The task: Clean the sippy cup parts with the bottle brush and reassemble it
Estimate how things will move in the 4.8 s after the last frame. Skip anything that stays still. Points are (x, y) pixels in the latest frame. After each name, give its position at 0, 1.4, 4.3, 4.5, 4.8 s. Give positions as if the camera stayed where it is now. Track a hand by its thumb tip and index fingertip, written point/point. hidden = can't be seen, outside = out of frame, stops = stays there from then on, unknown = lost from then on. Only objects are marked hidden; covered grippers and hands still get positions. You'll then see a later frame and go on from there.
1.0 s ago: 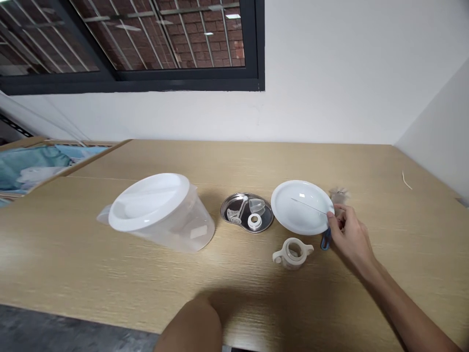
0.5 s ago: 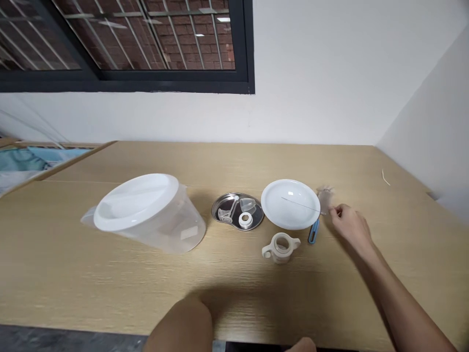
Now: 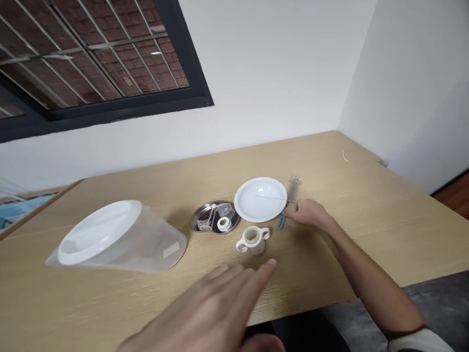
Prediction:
bottle brush with blue handle: (289, 201) (297, 163) (294, 271) (296, 273) (300, 275)
two-handled sippy cup body: (254, 241) (249, 241) (249, 270) (218, 268) (233, 278)
left hand: (263, 338)/(282, 265) (261, 256)/(250, 229) (246, 283)/(249, 260) (222, 280)/(223, 259) (235, 290)/(234, 268)
right hand: (282, 213)/(297, 216) (309, 180)/(310, 181) (312, 281)/(331, 292) unknown

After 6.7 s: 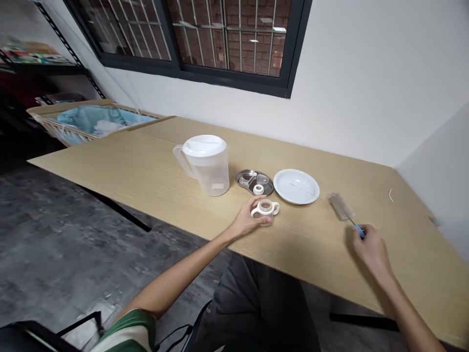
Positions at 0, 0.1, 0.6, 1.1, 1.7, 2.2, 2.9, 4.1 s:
bottle brush with blue handle: (347, 215) (335, 211) (326, 217) stops
two-handled sippy cup body: (265, 210) (268, 210) (280, 211) (287, 213) stops
clear straw with weighted end: (250, 181) (250, 181) (250, 181) (251, 179) (252, 177) (252, 175) (275, 171) (302, 179)
left hand: (273, 221)/(266, 198) (276, 221)/(269, 198) (285, 223)/(282, 201) (260, 178)/(258, 176) (252, 180)/(245, 182) (250, 176)/(246, 178) (276, 169)/(271, 179) (289, 215)/(292, 192)
right hand: (353, 227)/(354, 230) (340, 223)/(342, 227) (349, 207)/(351, 214) (370, 192)/(363, 193) (369, 194)/(362, 195) (363, 195)/(357, 198) (339, 195)/(341, 190) (303, 179)/(301, 172)

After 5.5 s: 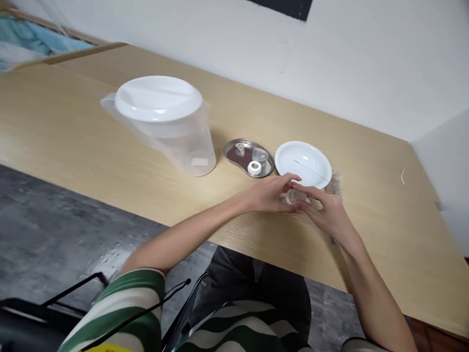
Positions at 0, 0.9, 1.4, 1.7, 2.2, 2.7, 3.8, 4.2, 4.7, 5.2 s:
white screw ring: (254, 168) (254, 168) (254, 168) (254, 168) (254, 168) (252, 167) (275, 157) (271, 150) (266, 141) (276, 150)
clear silicone nipple: (240, 150) hidden hidden hidden (251, 152) hidden (262, 161) (260, 162) (316, 131) (281, 148)
left hand: (298, 211)/(301, 182) (232, 145)/(241, 137) (237, 145)/(240, 144) (241, 145)/(242, 146) (262, 164)/(259, 151) (257, 173)/(254, 161) (273, 167)/(276, 152) (268, 165)/(273, 149) (258, 136)/(265, 128) (269, 147)/(275, 144)
right hand: (299, 201)/(294, 186) (316, 166)/(314, 159) (331, 162)/(330, 163) (357, 164)/(357, 167) (387, 183)/(381, 184) (377, 183)/(374, 185) (274, 164)/(281, 153) (272, 157)/(270, 155) (308, 144)/(322, 119) (280, 158)/(278, 138)

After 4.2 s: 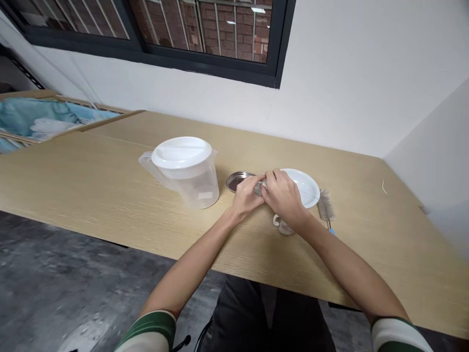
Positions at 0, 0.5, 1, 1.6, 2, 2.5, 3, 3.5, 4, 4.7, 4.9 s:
white screw ring: (266, 179) (261, 172) (270, 178) (269, 181) (269, 184) (270, 185) (272, 186) stops
clear silicone nipple: (259, 189) (290, 165) (271, 177) (270, 181) (270, 183) (271, 185) (274, 185) (273, 185) (273, 185) hidden hidden
left hand: (266, 191)/(268, 178) (255, 170)/(259, 163) (264, 177)/(269, 174) (262, 178)/(269, 175) (264, 182)/(269, 175) (266, 184)/(271, 175) (269, 186)/(273, 178) (269, 186)/(272, 178) (268, 186)/(272, 177) (273, 188)/(274, 181) (272, 188)/(273, 180)
right hand: (268, 184)/(266, 182) (289, 172)/(295, 155) (273, 183)/(270, 170) (278, 177)/(272, 167) (279, 177)/(270, 175) (278, 178)/(272, 177) (277, 182)/(270, 181) (275, 181)/(268, 181) (275, 181)/(268, 179) (277, 182)/(271, 185) (276, 181)/(271, 183)

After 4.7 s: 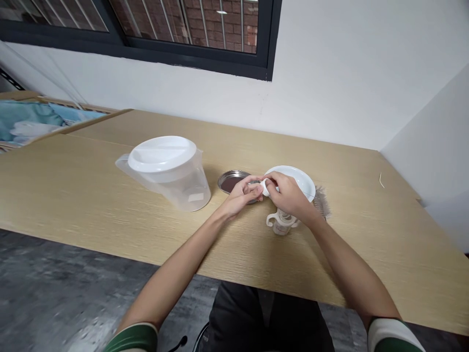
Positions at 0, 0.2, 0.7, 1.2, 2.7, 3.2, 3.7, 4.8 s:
white screw ring: (265, 187) (266, 186) (269, 181) (296, 175) (307, 200) (304, 202) (303, 224) (303, 223)
clear silicone nipple: hidden hidden hidden (296, 171) (296, 212) (288, 208) (286, 209) (284, 211)
left hand: (264, 188)/(266, 180) (263, 188)/(265, 179) (268, 196)/(260, 173) (284, 222)/(277, 187) (288, 216)/(285, 203) (289, 217)/(286, 204) (289, 220)/(285, 199) (285, 212)/(280, 201)
right hand: (268, 181)/(262, 184) (267, 180)/(262, 182) (262, 182)/(262, 173) (291, 186)/(292, 164) (305, 205)/(308, 191) (308, 204)/(309, 194) (295, 230)/(302, 215) (299, 230)/(300, 215)

